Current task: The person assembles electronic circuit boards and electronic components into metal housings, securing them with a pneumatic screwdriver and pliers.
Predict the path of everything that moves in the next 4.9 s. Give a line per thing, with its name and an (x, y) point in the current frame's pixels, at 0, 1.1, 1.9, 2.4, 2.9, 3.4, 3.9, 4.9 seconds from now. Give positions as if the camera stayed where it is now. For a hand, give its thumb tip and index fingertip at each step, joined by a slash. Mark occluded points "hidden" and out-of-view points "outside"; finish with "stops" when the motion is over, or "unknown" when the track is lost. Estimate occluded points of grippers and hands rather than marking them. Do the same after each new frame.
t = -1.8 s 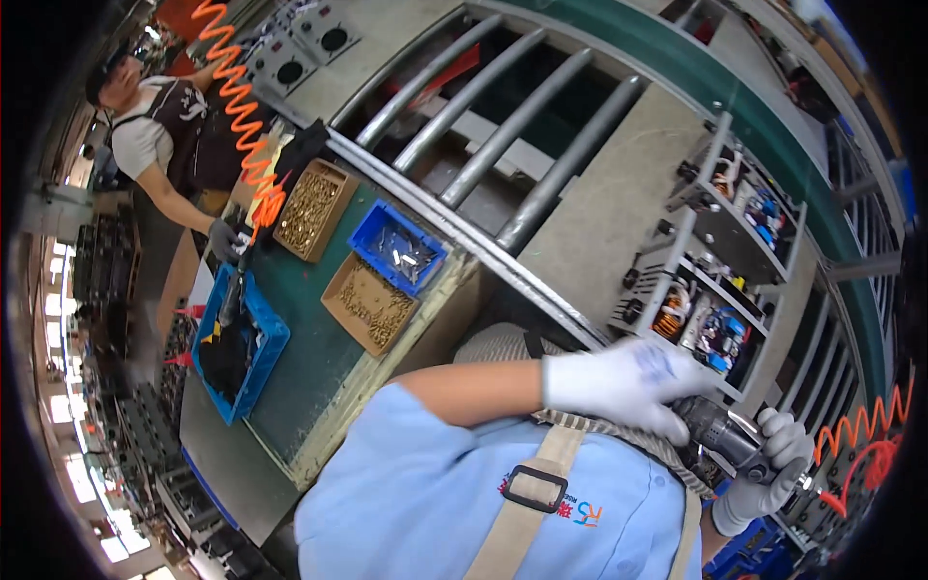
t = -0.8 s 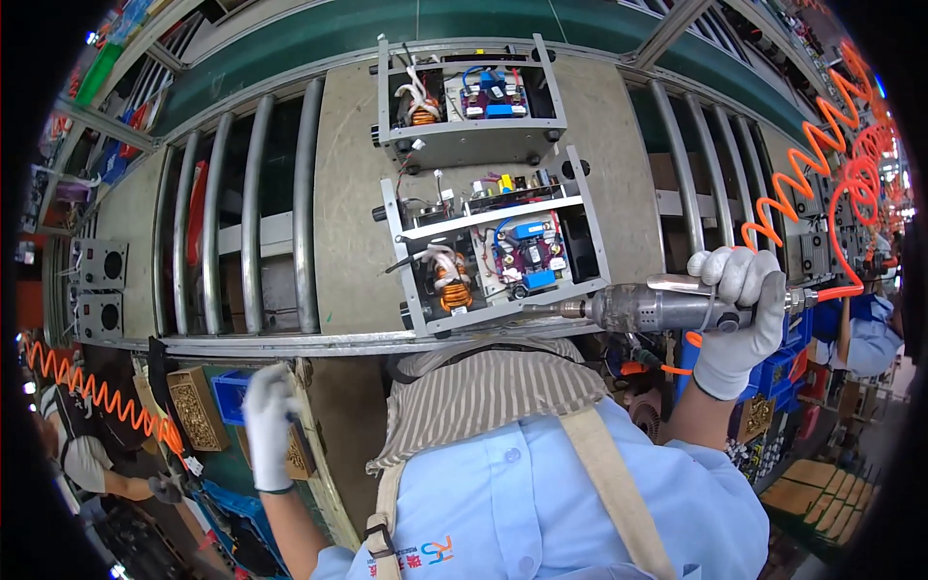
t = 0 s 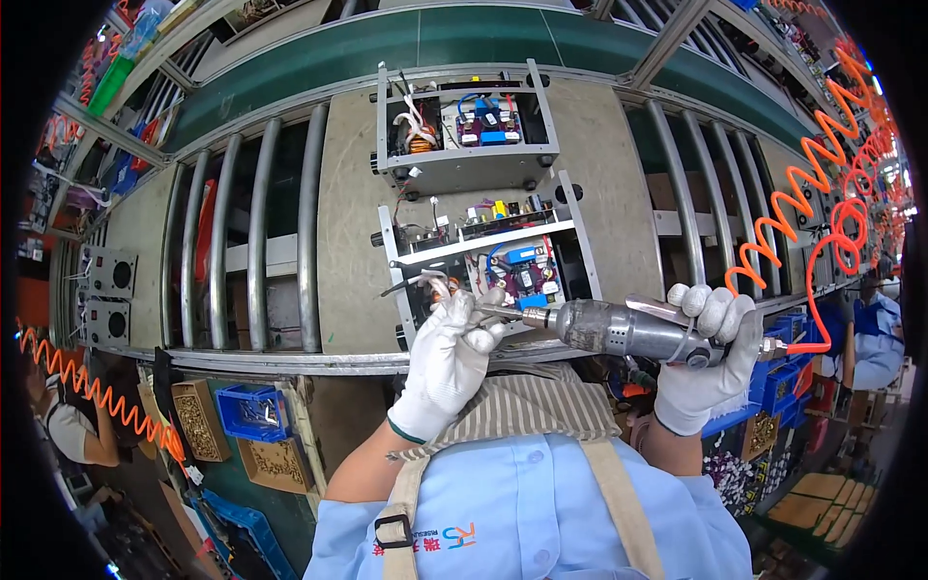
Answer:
grey pneumatic screwdriver: (641, 333) (656, 295) (400, 267) (451, 213) (489, 200) (752, 99) (772, 163) (652, 325)
small flat metal plate: (467, 307) (479, 294) (478, 294) (481, 292) (482, 293) (483, 294) hidden hidden
left hand: (455, 298)/(465, 297) (449, 323)/(458, 309) (461, 323)/(471, 310) (481, 327)/(475, 317) (461, 318)/(475, 292) (461, 284)/(452, 250) (465, 308)/(474, 279) (456, 281)/(447, 253)
right hand: (762, 310)/(726, 342) (748, 264)/(719, 281) (486, 197)/(495, 226) (440, 201)/(459, 232) (454, 209)/(471, 232) (607, 173)/(604, 213) (632, 182)/(614, 204) (638, 344)/(614, 289)

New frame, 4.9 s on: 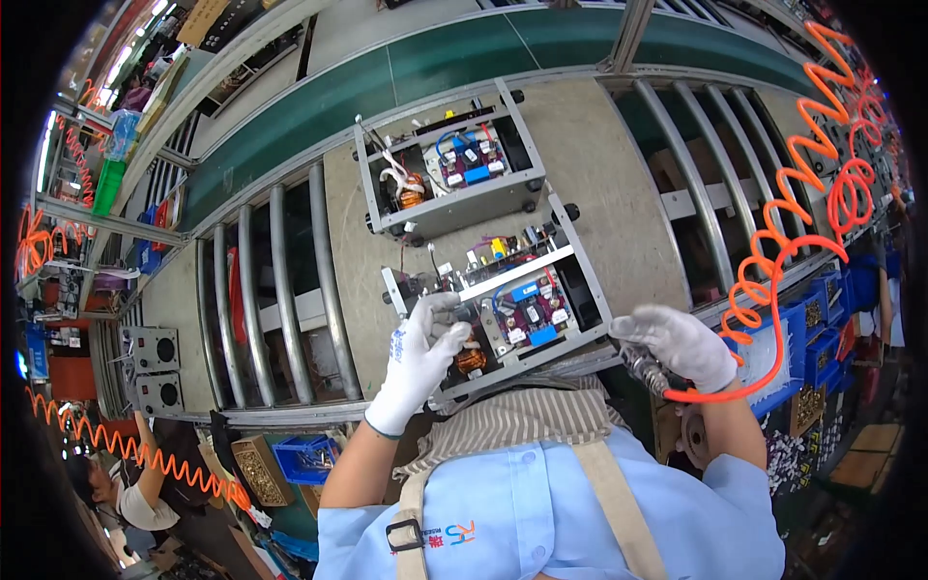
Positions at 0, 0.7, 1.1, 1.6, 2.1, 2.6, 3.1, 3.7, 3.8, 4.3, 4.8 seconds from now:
grey pneumatic screwdriver: (638, 362) (649, 407) (649, 407) (649, 407) (649, 407) (673, 364) (636, 356) (611, 321) (644, 329) (681, 320) (818, 337)
left hand: (464, 328)/(452, 301) (446, 272)/(438, 259) (409, 248)/(401, 247) (468, 324)/(462, 286) (477, 324)/(472, 304) (604, 381)/(620, 332) (628, 353)/(622, 339) (316, 465)/(306, 461) (316, 453)/(310, 452) (310, 437)/(301, 445) (242, 417)/(237, 413)
right hand: (647, 361)/(618, 309) (519, 326)/(511, 312) (494, 326)/(486, 309) (490, 313)/(484, 299) (510, 296)/(502, 279) (557, 163)/(547, 153) (661, 333)/(647, 282) (629, 279)/(621, 284) (642, 284)/(632, 286) (630, 281)/(625, 282) (818, 276)/(784, 274)

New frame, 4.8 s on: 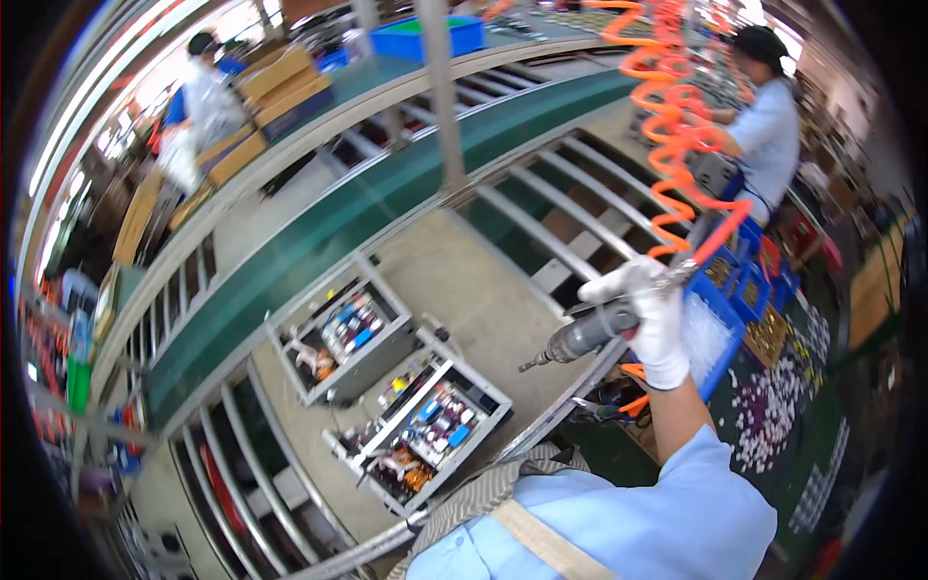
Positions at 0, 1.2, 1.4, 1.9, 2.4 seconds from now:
grey pneumatic screwdriver: (597, 329) (337, 313) (268, 293) (246, 295) (244, 295)
left hand: (256, 573)/(251, 573) (351, 361)/(364, 360) (334, 346)/(327, 334) (335, 350)/(329, 336) (335, 355)/(333, 345)
right hand: (632, 269)/(609, 287) (409, 235)/(412, 262) (316, 241)/(322, 257) (257, 274)/(266, 281) (249, 282)/(262, 290)

